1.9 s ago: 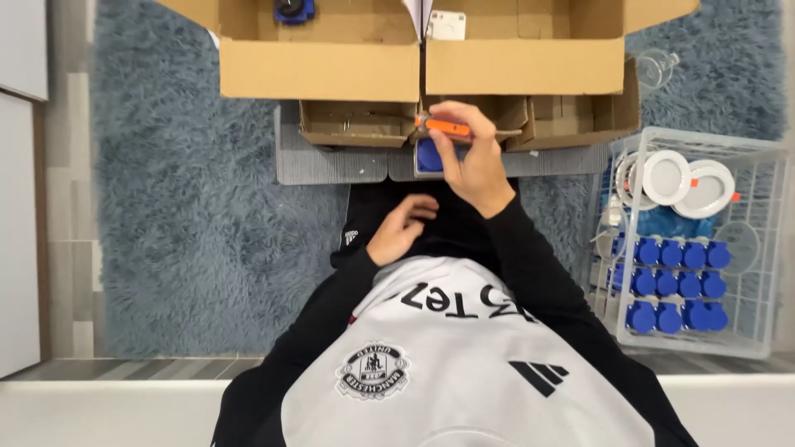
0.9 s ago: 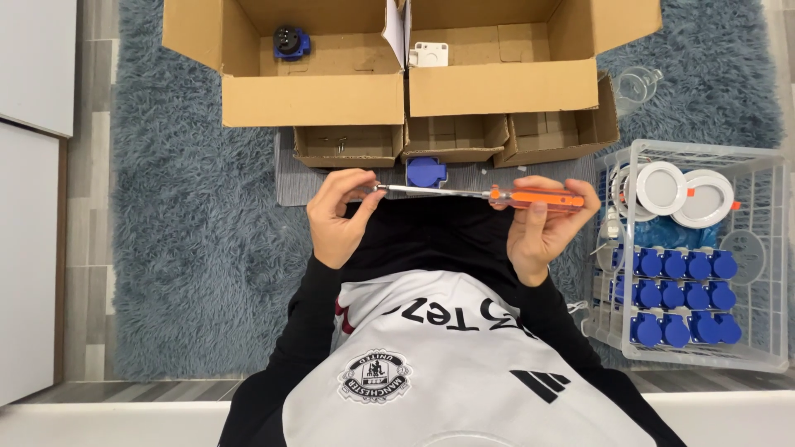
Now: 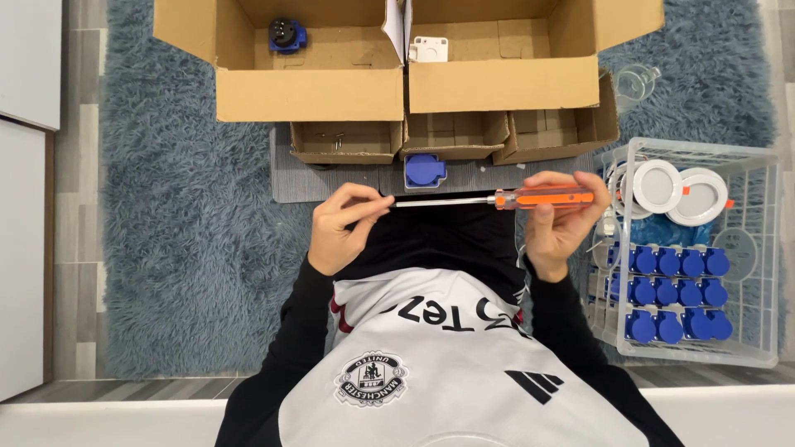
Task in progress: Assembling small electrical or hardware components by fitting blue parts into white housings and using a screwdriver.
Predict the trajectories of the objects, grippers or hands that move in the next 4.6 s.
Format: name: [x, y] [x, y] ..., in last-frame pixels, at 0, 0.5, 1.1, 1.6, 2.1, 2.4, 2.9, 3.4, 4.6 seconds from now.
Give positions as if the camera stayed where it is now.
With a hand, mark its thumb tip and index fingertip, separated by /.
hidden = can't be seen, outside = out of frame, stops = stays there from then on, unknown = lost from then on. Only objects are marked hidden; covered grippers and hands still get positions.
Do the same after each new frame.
orange-handled screwdriver: [502, 200] [533, 154] [496, 114] [457, 115] [471, 118] [460, 127] [465, 118] [457, 117] [455, 135]
small metal screw: [391, 205] [423, 198] [436, 156] hidden hidden hidden hidden hidden hidden
left hand: [384, 206]/[393, 198] [427, 208]/[425, 188] [440, 185]/[434, 173] [436, 185]/[431, 177] [437, 188]/[433, 177] [438, 188]/[432, 178] [438, 188]/[433, 178] [450, 191]/[436, 175] [449, 190]/[438, 174]
right hand: [549, 201]/[585, 175] [560, 137]/[628, 97] [514, 100]/[566, 56] [475, 113]/[474, 67] [436, 115]/[478, 61] [479, 133]/[455, 83] [422, 124]/[460, 65] [446, 131]/[441, 72] [477, 141]/[448, 101]

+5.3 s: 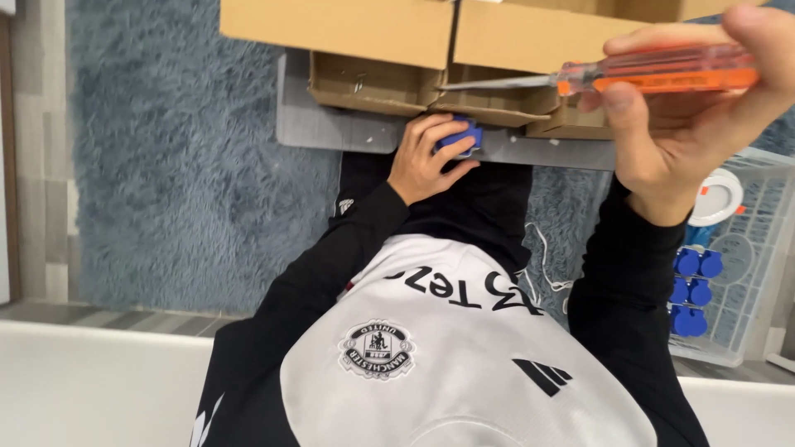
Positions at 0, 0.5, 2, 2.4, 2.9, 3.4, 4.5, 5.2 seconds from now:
orange-handled screwdriver: [584, 79] [440, 70] [555, 173] [572, 180] [608, 150] [572, 145] [520, 134] [522, 139]
small metal screw: hidden hidden [423, 163] [437, 174] [478, 162] [480, 155] hidden hidden
left hand: [476, 157]/[472, 138] [474, 154]/[471, 139] [418, 167]/[421, 152] [428, 179]/[433, 170] [470, 172]/[476, 132] [469, 161]/[471, 139] [464, 158]/[467, 137] [463, 159]/[466, 138]
right hand: [609, 70]/[744, 25] [444, 79]/[473, 50] [597, 182]/[660, 166] [598, 187]/[683, 161] [631, 145]/[758, 132] [580, 152]/[679, 125] [497, 140]/[528, 83] [505, 141]/[524, 92]

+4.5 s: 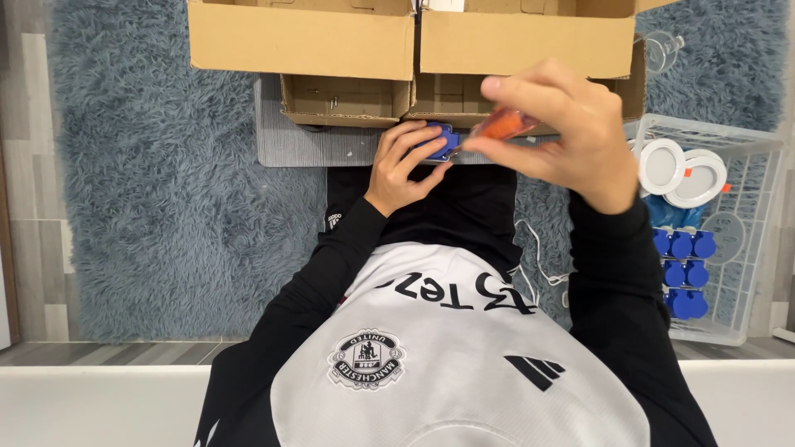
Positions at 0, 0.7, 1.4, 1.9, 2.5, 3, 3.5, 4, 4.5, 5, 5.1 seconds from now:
orange-handled screwdriver: [488, 133] [491, 137] [525, 118] [401, 96] [421, 104] [504, 168] [508, 174] [516, 179] [471, 174] [386, 128] [390, 116]
small metal screw: hidden hidden hidden hidden [322, 92] [377, 160] [377, 172] [395, 187] hidden hidden hidden
left hand: [446, 159]/[445, 139] [445, 161]/[444, 140] [447, 159]/[444, 139] [444, 165]/[438, 150] [449, 169]/[441, 158] [393, 180]/[392, 151] [382, 176]/[381, 166] [395, 192]/[393, 183] [461, 189]/[473, 155] [389, 142]/[327, 94] [396, 127]/[344, 74]
right hand: [468, 140]/[488, 83] [477, 141]/[485, 92] [579, 117]/[639, 88] [411, 103]/[435, 82] [444, 113]/[472, 89] [562, 173]/[583, 158] [565, 177]/[585, 159] [566, 178]/[596, 151] [432, 192]/[467, 144] [429, 164]/[458, 132] [424, 162]/[450, 136]

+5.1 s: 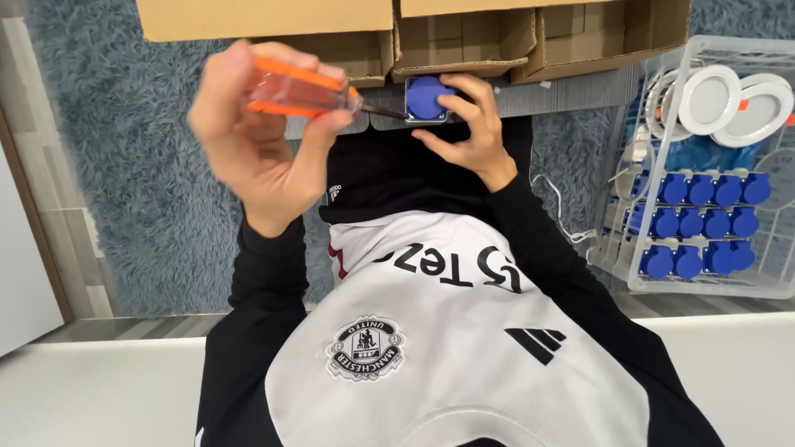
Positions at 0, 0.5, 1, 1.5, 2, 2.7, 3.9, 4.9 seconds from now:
orange-handled screwdriver: [329, 98] [387, 84] [404, 84] [410, 78] [407, 85] [410, 99] [409, 99] [397, 108]
left hand: [349, 106]/[244, 59] [425, 108]/[379, 39] [431, 109]/[429, 29] [425, 89]/[436, 20] [413, 86]/[439, 35] [447, 116]/[441, 53] [409, 97]/[449, 53] [408, 116]/[424, 54]

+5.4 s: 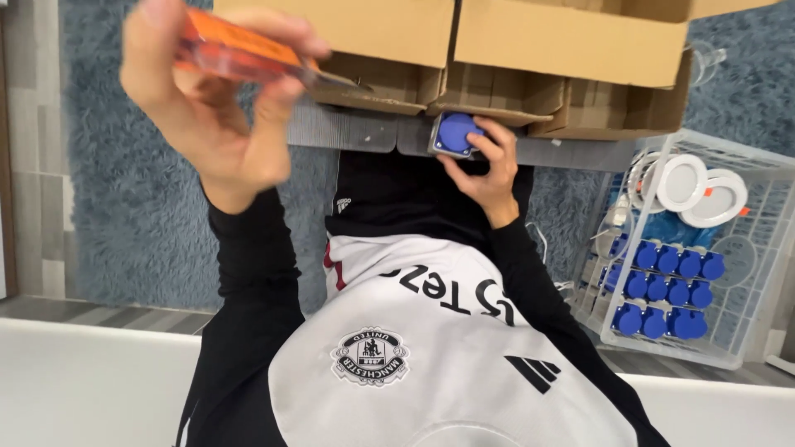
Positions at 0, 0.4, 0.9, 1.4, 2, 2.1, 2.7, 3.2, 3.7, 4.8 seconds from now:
orange-handled screwdriver: [280, 65] [305, 50] [350, 60] [340, 49] [301, 74] [294, 84] [303, 164] [354, 158] [250, 115] [234, 106]
small metal screw: hidden hidden hidden hidden hidden [359, 99] [449, 173] [452, 173] [414, 110] [393, 140]
left hand: [300, 64]/outside [324, 52]/outside [364, 67]/[322, 5] [356, 55]/outside [314, 75]/[256, 35] [305, 88]/[239, 44] [281, 187]/[135, 139] [346, 165]/[234, 103] [220, 106]/[37, 107] [260, 98]/[77, 53]
right hand: [442, 152]/[471, 135] [441, 154]/[470, 137] [442, 154]/[470, 135] [440, 153]/[468, 134] [439, 153]/[466, 135] [439, 152]/[466, 136] [456, 179]/[465, 140] [452, 171]/[453, 155] [421, 112]/[416, 102] [431, 124]/[428, 109]

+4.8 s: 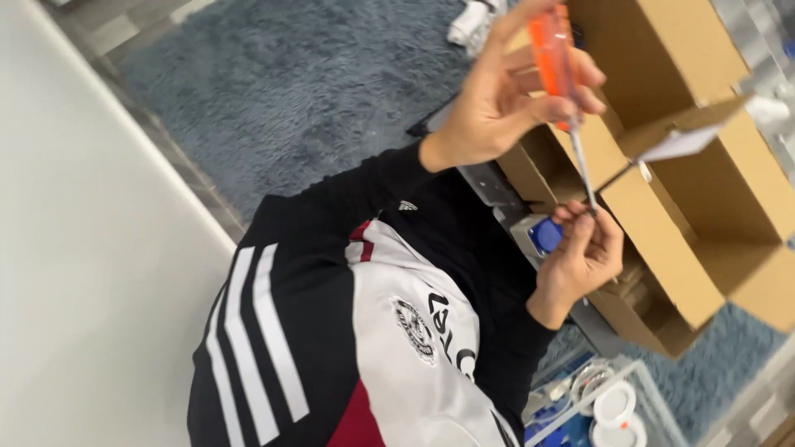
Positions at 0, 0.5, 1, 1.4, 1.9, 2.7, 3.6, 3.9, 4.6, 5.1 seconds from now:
orange-handled screwdriver: [566, 109] [582, 110] [601, 138] [602, 124] [623, 153] [638, 184] [691, 197] [691, 210] [689, 204] [693, 213]
blue socket in white housing: [544, 236] [544, 236] [544, 236] [561, 218] [543, 219] [529, 223] stops
small metal screw: [591, 211] [628, 215] [623, 229] [654, 222] [648, 219] hidden hidden hidden hidden hidden
left hand: [568, 116]/[547, 1] [574, 102]/outside [595, 130]/[580, 11] [590, 115]/[586, 5] [610, 155]/[654, 85] [620, 197]/[683, 150] [688, 226]/[750, 183] [701, 192]/[757, 183] [690, 212]/[754, 180] [702, 195]/[752, 192]
right hand: [587, 218]/[594, 207] [602, 227]/[611, 216] [593, 227]/[605, 219] [584, 223]/[601, 221] [545, 222]/[550, 230] [534, 229]/[544, 248] stops

